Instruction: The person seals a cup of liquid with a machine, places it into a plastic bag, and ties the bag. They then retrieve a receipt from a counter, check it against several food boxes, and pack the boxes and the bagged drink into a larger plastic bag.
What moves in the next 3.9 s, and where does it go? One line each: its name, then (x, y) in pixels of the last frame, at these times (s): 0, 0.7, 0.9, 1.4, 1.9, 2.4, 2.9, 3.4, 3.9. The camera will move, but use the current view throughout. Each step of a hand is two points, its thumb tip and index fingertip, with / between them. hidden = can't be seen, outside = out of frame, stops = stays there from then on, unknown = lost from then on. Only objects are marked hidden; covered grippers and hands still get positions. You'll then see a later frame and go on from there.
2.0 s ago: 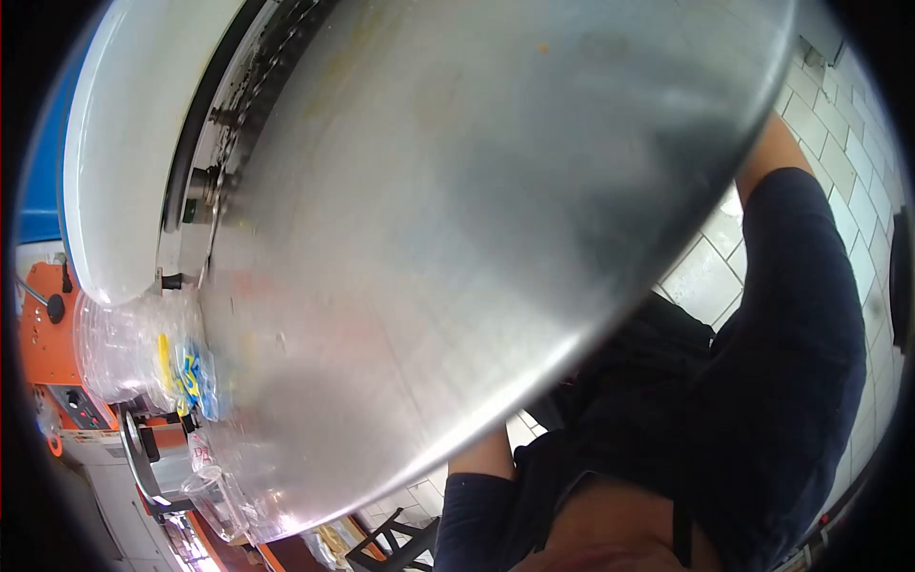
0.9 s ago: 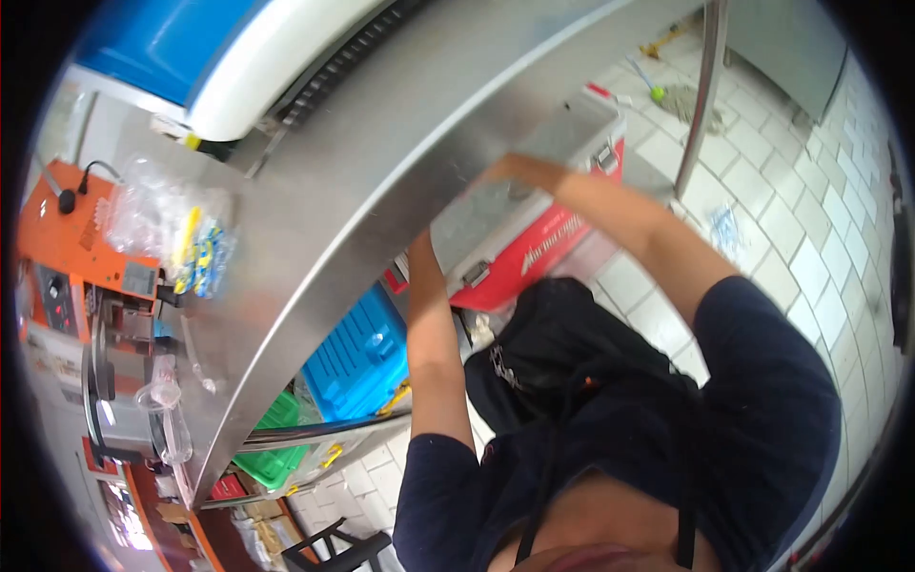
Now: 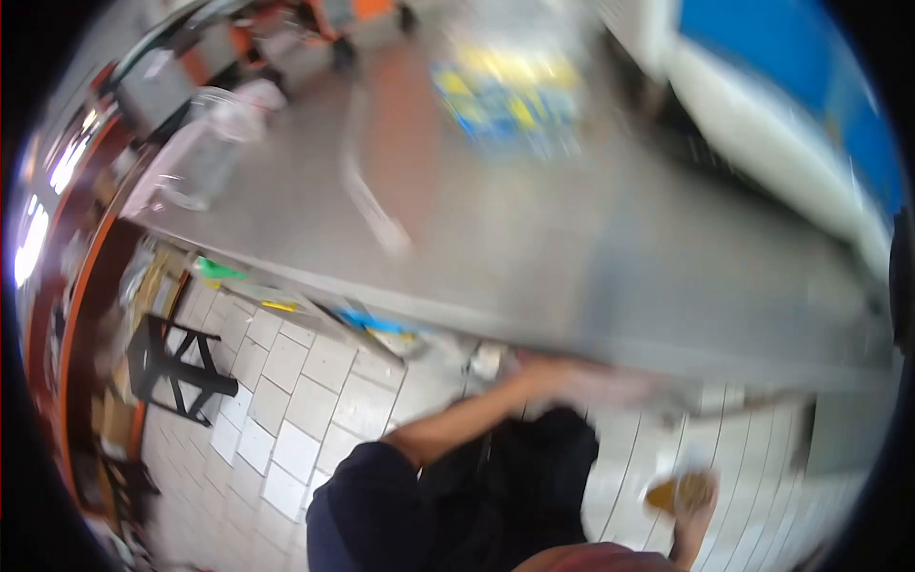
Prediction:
clear plastic cup of iced tea: (681, 493) hidden hidden outside outside outside outside hidden hidden
metal sliding tray of the cup sealer: hidden outside (163, 1) (194, 30) (202, 26) (214, 31) (214, 17) outside outside

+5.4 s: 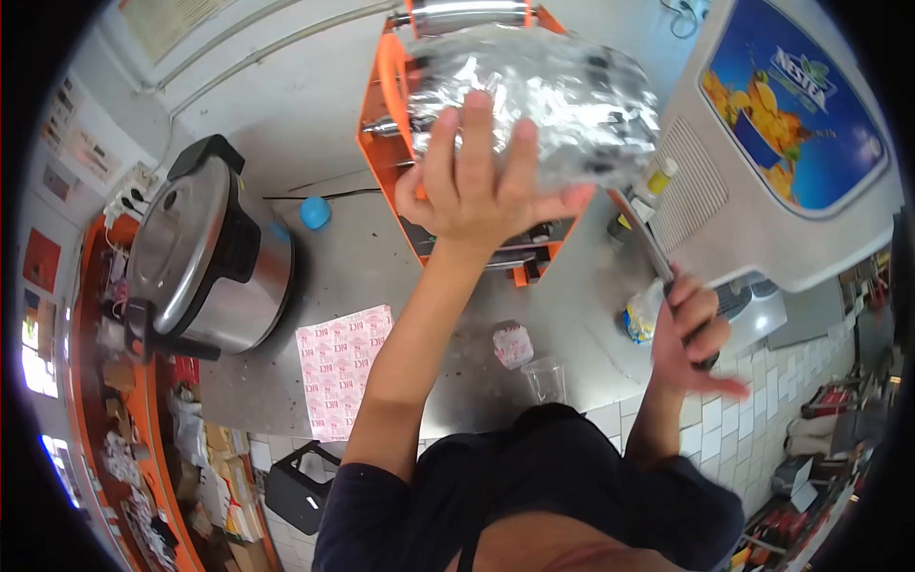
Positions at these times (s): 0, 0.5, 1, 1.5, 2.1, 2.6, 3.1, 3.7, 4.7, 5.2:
metal sliding tray of the cup sealer: (512, 257) (512, 257) (512, 257) (512, 257) (512, 257) (512, 257) (512, 257) (512, 257) (485, 275) (490, 310)
left hand: (586, 181)/(526, 106) (581, 208)/(541, 165) (569, 399)/(563, 393) (552, 394)/(557, 384) (516, 354)/(520, 346) (509, 346)/(513, 335) (474, 358)/(477, 347) (421, 352)/(421, 342) (483, 300)/(477, 279) (487, 365)/(482, 341)
right hand: (764, 366)/(716, 331) (724, 355)/(702, 330) (726, 356)/(695, 323) (725, 354)/(697, 317) (722, 353)/(695, 323) (725, 355)/(699, 318) (670, 363)/(698, 329) (697, 359)/(714, 324) (609, 162)/(630, 46) (521, 284)/(518, 265)

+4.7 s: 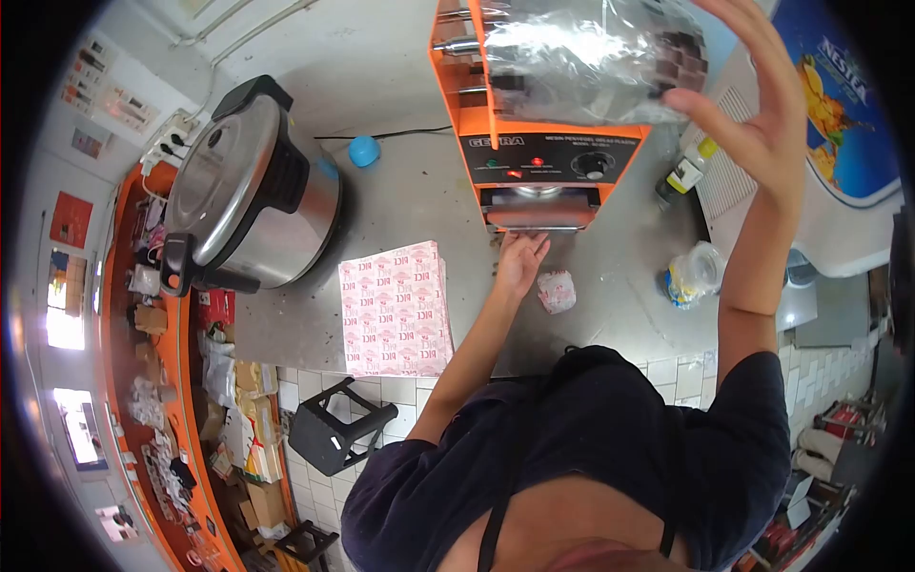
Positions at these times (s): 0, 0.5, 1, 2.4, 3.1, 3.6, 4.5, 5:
clear plastic cup of iced tea: hidden (521, 216) (521, 197) (553, 197) (802, 484) hidden outside outside
metal sliding tray of the cup sealer: (538, 212) (541, 247) (539, 260) (539, 260) (539, 260) hidden hidden hidden
left hand: (533, 238)/(528, 217) (532, 303)/(529, 279) (528, 319)/(528, 298) (513, 229)/(523, 214) (509, 329)/(508, 309) (682, 404)/(676, 395) outside outside
right hand: (674, 89)/outside (581, 210)/(581, 188) (608, 105)/outside (537, 259)/(572, 206) (794, 447)/(799, 401) outside outside outside

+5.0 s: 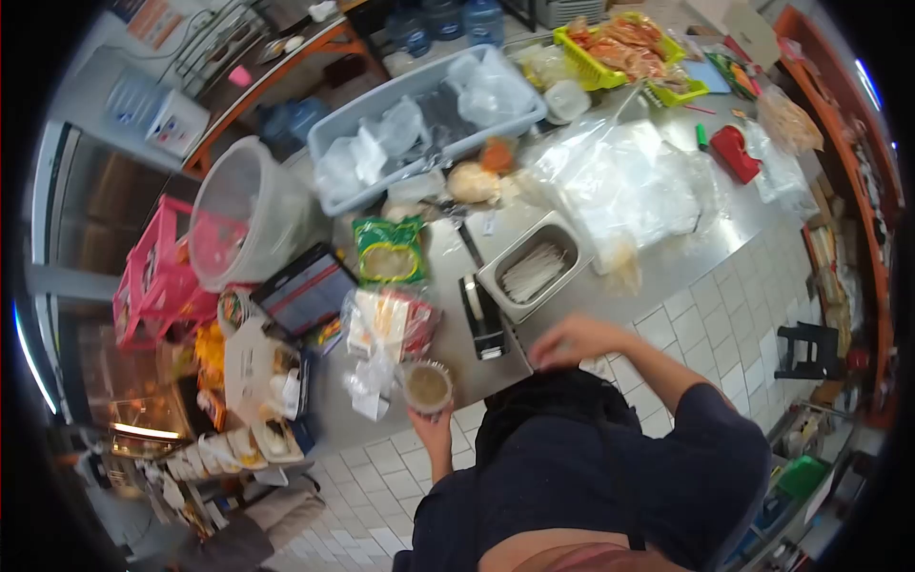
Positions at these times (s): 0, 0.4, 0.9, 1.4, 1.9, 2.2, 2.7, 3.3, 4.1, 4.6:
clear plastic cup of iced tea: (426, 386) (426, 382) (426, 382) (426, 382) (426, 382) (419, 392) (407, 409) (392, 432) (325, 423) (287, 459)
clear plastic bag: (615, 179) (599, 159) (594, 207) (536, 210) (502, 288) (485, 364) (374, 442) (355, 416) (335, 419) (301, 443)
left hand: (451, 402)/(420, 392) (482, 423)/(480, 406) (564, 203)/(543, 182) (596, 257)/(539, 210) (508, 314)/(498, 310) (407, 403)/(398, 405) (319, 471)/(297, 459) (294, 459)/(311, 452) (272, 471)/(272, 466) (246, 500)/(223, 485)
right hand: (554, 354)/(542, 345) (604, 136)/(605, 143) (632, 171)/(594, 174) (552, 217)/(532, 216) (521, 294)/(508, 277) (477, 371)/(469, 358) (357, 486)/(330, 461) (381, 456)/(351, 419) (332, 390)/(321, 374) (262, 403)/(257, 400)

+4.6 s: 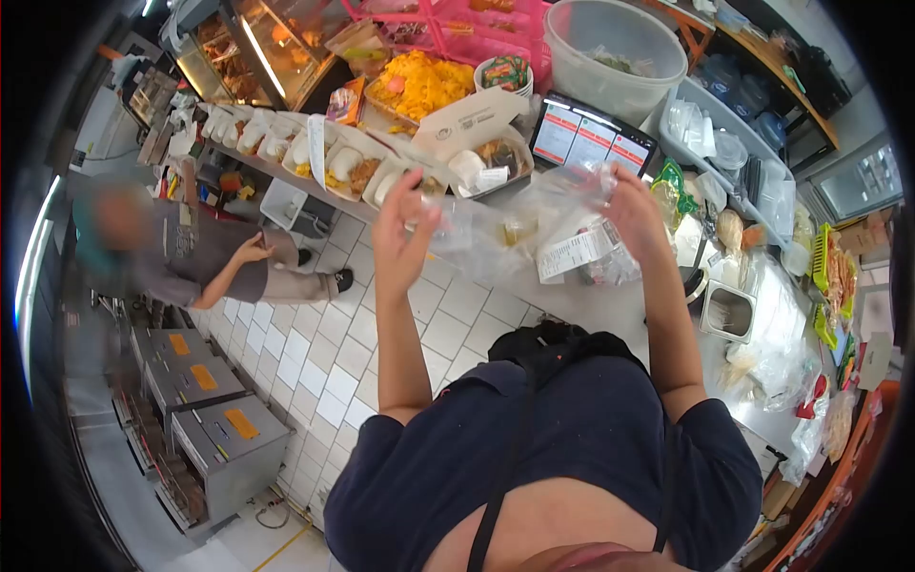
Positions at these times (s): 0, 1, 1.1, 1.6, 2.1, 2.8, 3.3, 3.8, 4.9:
clear plastic cup of iced tea: (518, 229) (561, 249) (578, 271) (645, 334) (631, 388) (677, 399) (701, 385) hidden hidden
clear plastic bag: (508, 229) (500, 223) (506, 232) (672, 272) (694, 328) (735, 375) (748, 377) (719, 378) (711, 360)
thin rubber band: hidden hidden hidden hidden hidden (751, 308) (786, 324) (761, 345) hidden
left hand: (430, 210)/(406, 166) (540, 197)/(533, 209) (545, 201)/(539, 237) (666, 283)/(668, 263) (713, 322)/(693, 349) (725, 392)/(726, 382) (740, 386)/(748, 376) (706, 381)/(717, 366) (695, 347)/(701, 337)
right hand: (611, 178)/(595, 168) (611, 225)/(580, 221) (589, 258)/(549, 255) (648, 370)/(670, 355) (741, 338)/(738, 334) (754, 313)/(754, 309) (782, 334)/(779, 327) (763, 346)/(761, 341) (704, 372)/(702, 359)

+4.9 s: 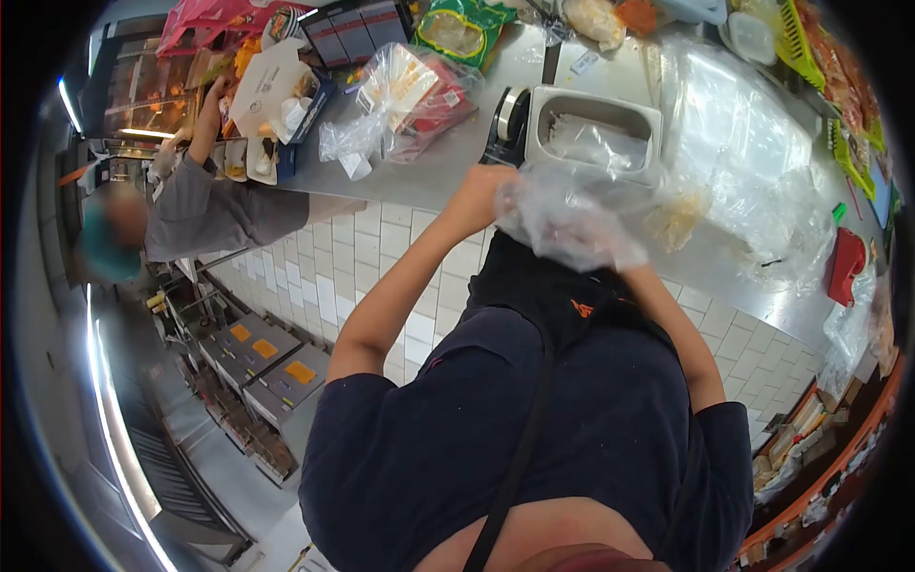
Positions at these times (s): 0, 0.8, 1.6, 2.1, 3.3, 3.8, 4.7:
clear plastic cup of iced tea: hidden hidden hidden hidden hidden (493, 240) (335, 242)
clear plastic bag: (569, 212) (562, 145) (569, 148) (570, 154) (499, 198) (550, 205) (392, 265)
left hand: (523, 198)/(531, 182) (534, 188)/(538, 182) (528, 183)/(533, 176) (534, 184)/(539, 177) (530, 264)/(524, 261) (498, 274)/(464, 179) (346, 275)/(351, 192)
right hand: (562, 232)/(548, 213) (557, 194)/(555, 188) (560, 192)/(556, 185) (558, 188)/(554, 183) (530, 240)/(521, 205) (561, 200)/(526, 202) (367, 261)/(371, 220)

